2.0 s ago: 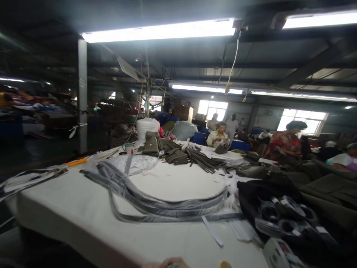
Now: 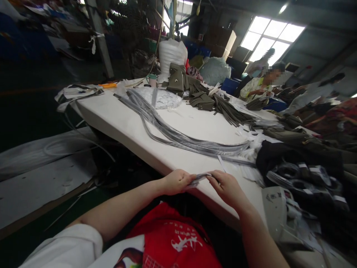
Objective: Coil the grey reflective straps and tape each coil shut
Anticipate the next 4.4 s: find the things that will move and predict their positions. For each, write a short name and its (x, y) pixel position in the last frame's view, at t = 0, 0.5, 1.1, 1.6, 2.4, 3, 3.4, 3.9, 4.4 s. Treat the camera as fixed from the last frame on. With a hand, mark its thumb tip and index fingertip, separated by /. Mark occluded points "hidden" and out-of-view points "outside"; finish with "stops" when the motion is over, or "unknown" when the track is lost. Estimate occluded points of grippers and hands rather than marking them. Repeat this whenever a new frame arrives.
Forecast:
grey reflective strap: (197, 179) (192, 187) (184, 223) (183, 221) (184, 224) (184, 226) (187, 226) (187, 230) (199, 211)
white paper strip: (221, 163) (221, 163) (224, 163) (213, 168) (194, 215) (192, 209) (196, 210) (192, 216) (203, 203)
left hand: (197, 176)/(187, 191) (187, 165)/(197, 185) (192, 204)/(187, 210) (192, 199)/(191, 207) (191, 204)/(194, 211) (192, 209)/(188, 217) (197, 213)/(193, 216) (196, 223)/(191, 218) (209, 199)/(206, 200)
right hand: (208, 177)/(208, 181) (196, 186)/(192, 187) (226, 167)/(225, 168) (222, 175)/(220, 174) (197, 206)/(199, 210) (191, 206)/(191, 210) (196, 208)/(196, 219) (194, 211)/(194, 215) (210, 218)/(206, 199)

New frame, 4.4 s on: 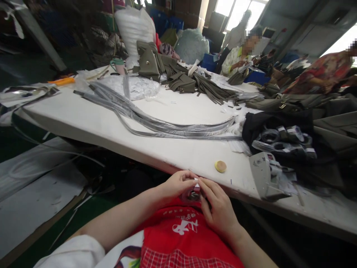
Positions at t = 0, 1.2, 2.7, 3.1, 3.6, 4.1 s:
grey reflective strap: (193, 194) (221, 187) (225, 178) (286, 132) hidden hidden
white paper strip: (196, 185) (225, 185) hidden hidden hidden hidden
black fabric bag of coiled straps: (281, 138) (281, 138) (281, 138) (281, 138) (282, 134) (290, 134)
left hand: (201, 181)/(199, 182) (230, 188)/(224, 185) (215, 191)/(223, 184) (213, 160)/(215, 153) (256, 145)/(249, 140) unknown
right hand: (205, 197)/(198, 181) (279, 201)/(276, 205) (223, 195)/(216, 179) (286, 138)/(288, 138) (321, 162)/(314, 146) (337, 150)/(330, 151)

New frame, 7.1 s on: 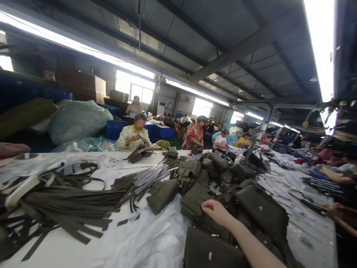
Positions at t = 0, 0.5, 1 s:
right hand: (204, 210)/(202, 210) outside unknown

